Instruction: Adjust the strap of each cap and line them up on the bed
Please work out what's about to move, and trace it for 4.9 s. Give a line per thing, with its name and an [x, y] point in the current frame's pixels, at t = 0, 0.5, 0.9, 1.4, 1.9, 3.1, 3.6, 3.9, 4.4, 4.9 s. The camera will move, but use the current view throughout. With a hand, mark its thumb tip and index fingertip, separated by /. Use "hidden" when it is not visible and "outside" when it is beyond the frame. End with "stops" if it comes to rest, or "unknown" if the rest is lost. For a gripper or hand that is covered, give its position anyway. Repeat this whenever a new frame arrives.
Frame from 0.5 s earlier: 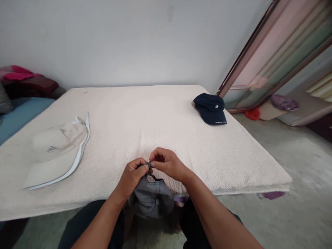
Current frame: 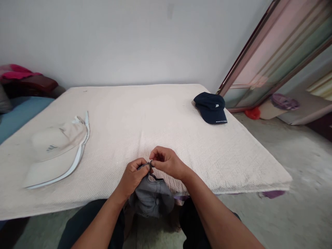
left hand: [151, 165]/[149, 171] [153, 167]/[151, 173] [152, 166]/[147, 165] [151, 167]/[148, 169] [149, 172]/[148, 173] [148, 171]/[145, 172] [146, 169]/[142, 170] [139, 167]/[136, 169] [148, 170]/[148, 171] [146, 165]/[148, 170]
right hand: [153, 163]/[152, 161] [154, 165]/[151, 161] [153, 165]/[151, 161] [151, 166]/[149, 163] [154, 173]/[151, 167] [151, 174]/[148, 166] [150, 171]/[148, 164] [152, 169]/[151, 161] [154, 170]/[151, 161] [158, 158]/[157, 152]

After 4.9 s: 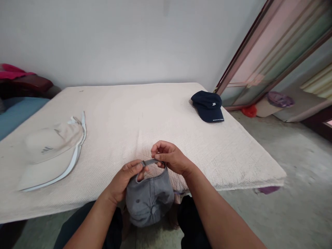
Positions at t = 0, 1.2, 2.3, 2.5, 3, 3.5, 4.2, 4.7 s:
grey denim cap: [149, 197] [111, 162] [185, 111] [185, 111] [184, 111] stops
beige cap: [50, 152] [50, 152] [50, 152] [50, 152] [50, 152] [50, 152] [50, 150] [57, 123]
left hand: [142, 164]/[145, 170] [76, 152]/[79, 139] [130, 151]/[132, 148] [130, 152]/[132, 149] [122, 151]/[123, 148] [73, 172]/[66, 172] [50, 167]/[44, 175] [68, 161]/[70, 168]
right hand: [155, 157]/[154, 152] [155, 170]/[151, 162] [202, 117]/[200, 118] [203, 117]/[201, 118] [203, 116]/[202, 116] [183, 135]/[185, 133] [170, 135]/[171, 133] [128, 140]/[125, 146]

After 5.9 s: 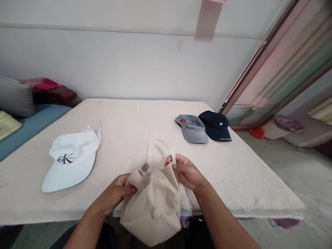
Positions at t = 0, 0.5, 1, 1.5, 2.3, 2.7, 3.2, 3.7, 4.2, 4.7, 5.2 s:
beige cap: [153, 204] [153, 201] [154, 210] [154, 213] [152, 215] [152, 216] stops
left hand: [137, 191]/[141, 181] [140, 171]/[143, 171] [141, 173]/[142, 173] [142, 175]/[144, 173] [141, 176]/[141, 173] [143, 177]/[143, 174] [146, 178]/[146, 177] [146, 178]/[146, 178] [147, 179]/[148, 181] [144, 177]/[145, 177] [147, 181]/[148, 178]
right hand: [173, 167]/[169, 161] [176, 154]/[174, 152] [166, 159]/[162, 162] [161, 164]/[160, 170] [153, 175]/[155, 179] [153, 176]/[154, 180] [155, 180]/[159, 183] [152, 178]/[156, 182] [149, 179]/[148, 175] [155, 176]/[151, 174] [152, 179]/[149, 174]

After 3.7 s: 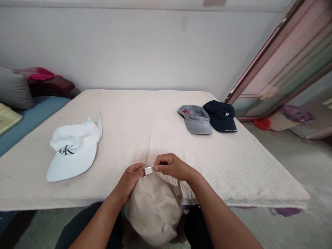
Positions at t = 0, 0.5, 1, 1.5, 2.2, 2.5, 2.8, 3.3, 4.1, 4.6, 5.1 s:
left hand: [148, 169]/[148, 169] [149, 170]/[150, 171] [146, 168]/[147, 168] [149, 171]/[150, 169] [149, 172]/[148, 169] [152, 176]/[150, 172] [152, 176]/[151, 171] [152, 178]/[151, 173] [147, 175]/[154, 172] [152, 179]/[154, 183] [139, 163]/[142, 164]
right hand: [154, 169]/[158, 173] [152, 170]/[150, 166] [157, 167]/[153, 165] [154, 170]/[151, 165] [156, 169]/[159, 171] [156, 171]/[158, 172] [154, 175]/[152, 169] [153, 177]/[150, 170] [152, 175]/[153, 172] [151, 179]/[150, 175] [155, 164]/[151, 166]

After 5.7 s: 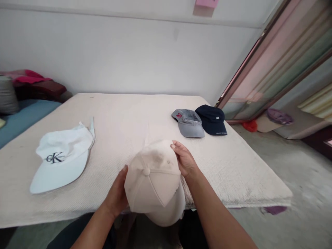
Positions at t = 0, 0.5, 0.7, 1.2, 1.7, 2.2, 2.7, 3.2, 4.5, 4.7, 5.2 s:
beige cap: [155, 180] [128, 164] [121, 160] [146, 121] [161, 118] stops
white CK cap: [62, 157] [62, 157] [62, 157] [62, 157] [62, 157] [62, 157] [62, 157] [66, 147] [153, 201] [154, 200] [151, 206]
left hand: [131, 166]/[141, 167] [101, 158]/[104, 149] [93, 157]/[94, 147] [109, 157]/[116, 155] [115, 159]/[117, 158] [76, 174]/[73, 174] [45, 190]/[41, 191] [48, 179]/[40, 177] [139, 174]/[146, 168] [143, 174]/[149, 165] [141, 172]/[144, 167]
right hand: [170, 146]/[172, 144] [164, 158]/[158, 160] [159, 168]/[154, 164] [165, 135]/[166, 135] [168, 129]/[172, 130] [161, 153]/[164, 150] [145, 159]/[147, 156] [137, 157]/[136, 159] [175, 162]/[171, 160] [170, 156]/[167, 162] [164, 162]/[166, 166]

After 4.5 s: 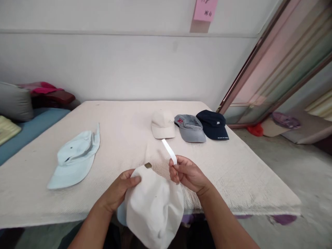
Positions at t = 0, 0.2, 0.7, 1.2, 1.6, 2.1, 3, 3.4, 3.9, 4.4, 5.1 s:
white CK cap: [154, 204] [155, 203] [152, 209] [151, 211] [150, 212] [149, 215] [151, 218] stops
left hand: [141, 177]/[147, 172] [145, 177]/[150, 169] [143, 175]/[146, 171] [141, 172]/[144, 172] [140, 171]/[145, 171] [140, 173]/[143, 175] [145, 176]/[146, 176] [150, 182]/[152, 182] [150, 180]/[154, 182] [148, 183]/[150, 180] [148, 177]/[149, 184]
right hand: [175, 165]/[171, 164] [171, 160]/[167, 166] [165, 166]/[166, 169] [160, 167]/[163, 172] [159, 168]/[163, 173] [156, 172]/[160, 177] [155, 177]/[154, 180] [152, 184]/[147, 175] [150, 184]/[148, 178] [155, 178]/[155, 177] [153, 180]/[151, 175]

